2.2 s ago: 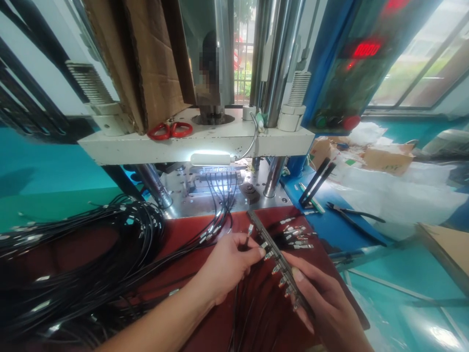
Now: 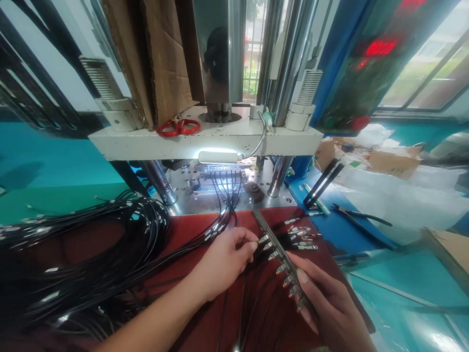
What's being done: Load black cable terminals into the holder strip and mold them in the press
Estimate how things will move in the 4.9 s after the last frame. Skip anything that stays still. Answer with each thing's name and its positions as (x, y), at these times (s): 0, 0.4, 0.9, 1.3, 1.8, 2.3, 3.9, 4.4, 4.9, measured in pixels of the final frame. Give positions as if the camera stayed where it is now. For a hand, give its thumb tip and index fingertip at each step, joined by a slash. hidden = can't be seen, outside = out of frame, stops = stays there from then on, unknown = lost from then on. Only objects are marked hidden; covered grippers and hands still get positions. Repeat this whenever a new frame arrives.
metal holder strip: (284, 259) (284, 258) (283, 259) (280, 261) (268, 250) (265, 245) (276, 261) stops
metal holder strip: (222, 173) (222, 173) (222, 173) (222, 173) (222, 173) (222, 173) hidden (215, 208) (204, 215)
bunch of black cables: (254, 288) (255, 290) (256, 290) (253, 295) (243, 298) (239, 279) (239, 274) stops
bunch of black cables: (221, 223) (221, 223) (221, 223) (221, 223) (224, 216) (225, 219) (220, 229) (145, 223) (70, 217)
left hand: (259, 244)/(259, 248) (260, 245)/(264, 249) (269, 239)/(264, 252) (265, 240)/(260, 253) (224, 185)/(220, 187) (232, 189)/(235, 191) (229, 236)/(234, 241) unknown
right hand: (298, 273)/(287, 255) (298, 273)/(287, 256) (298, 272)/(287, 254) (296, 273)/(284, 256) (283, 275)/(273, 259) (281, 263)/(273, 249) unknown

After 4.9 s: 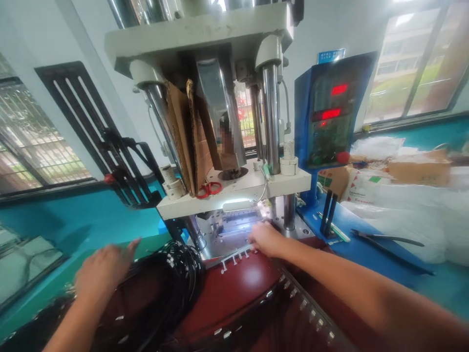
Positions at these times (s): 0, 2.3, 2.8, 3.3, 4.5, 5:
metal holder strip: (308, 301) (242, 215) (243, 217) (243, 219) hidden hidden
bunch of black cables: (267, 315) (250, 255) (247, 253) (244, 251) (248, 249) (248, 248)
left hand: (149, 241)/(136, 257) (224, 214)/(225, 216) unknown
right hand: (251, 251)/(252, 246) (258, 202)/(259, 199) unknown

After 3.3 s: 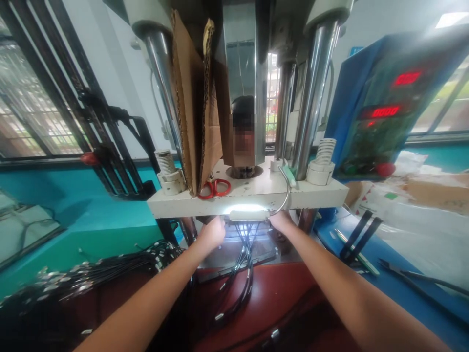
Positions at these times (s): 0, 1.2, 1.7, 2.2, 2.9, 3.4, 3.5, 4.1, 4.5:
metal holder strip: (224, 274) (240, 267) stops
right hand: (265, 211)/(268, 207) (263, 225)/(263, 224) (256, 220)/(258, 216) (253, 220)/(255, 215) (249, 222)/(250, 218) (245, 224)/(246, 220) (244, 224)/(247, 221) (238, 225)/(241, 220) (235, 225)/(238, 219)

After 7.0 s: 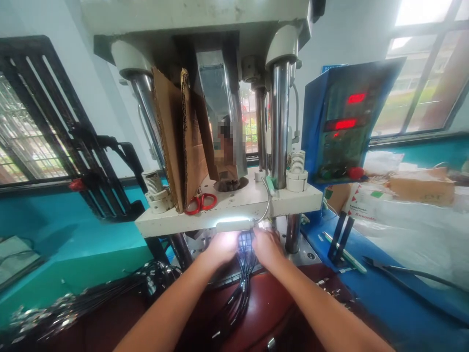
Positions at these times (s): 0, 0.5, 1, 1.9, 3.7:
bunch of black cables: (245, 280) (244, 281) (245, 282) (244, 278) (242, 291)
left hand: (239, 236)/(245, 228) (247, 237)/(249, 229) (252, 235)/(250, 228) (233, 240)/(238, 230) unknown
right hand: (258, 240)/(254, 237) (257, 239)/(253, 237) (259, 237)/(253, 237) (243, 237)/(243, 233) (247, 249)/(246, 247)

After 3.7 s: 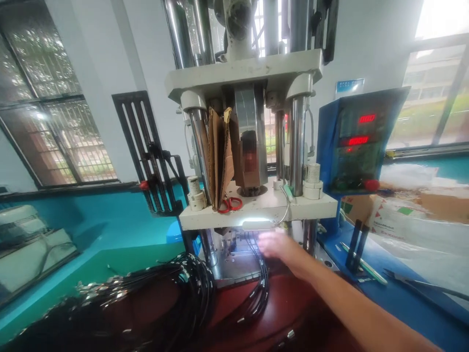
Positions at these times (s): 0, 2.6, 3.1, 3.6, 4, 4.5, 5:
bunch of black cables: (262, 280) (262, 280) (259, 293) stops
bunch of black cables: hidden (301, 345) (301, 345) (301, 345) (286, 331) (270, 315) (260, 311)

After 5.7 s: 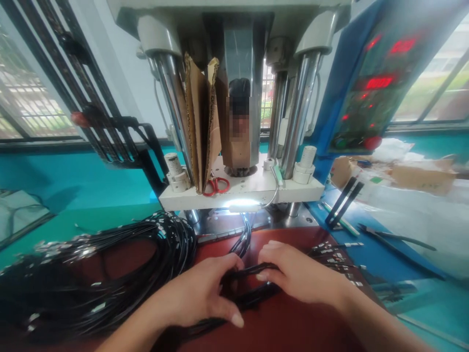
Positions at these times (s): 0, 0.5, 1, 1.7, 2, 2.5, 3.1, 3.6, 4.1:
bunch of black cables: (249, 271) (253, 270) (256, 270) (258, 274) (257, 277) (232, 282) (257, 267) (246, 266) (278, 266)
left hand: (245, 322)/(243, 281) (237, 306)/(239, 295) (235, 296)/(244, 292) (242, 293)/(244, 292) (245, 292)/(241, 296) (240, 291)/(240, 298) (282, 288)/(287, 289) (264, 277)/(266, 271) (277, 290)/(279, 268)
right hand: (262, 274)/(267, 279) (262, 271)/(270, 277) (262, 270)/(269, 276) (274, 278)/(275, 278) (273, 282)/(267, 270) (288, 257)/(277, 249) (262, 269)/(258, 264) (265, 236)/(256, 213) (275, 214)/(272, 214)

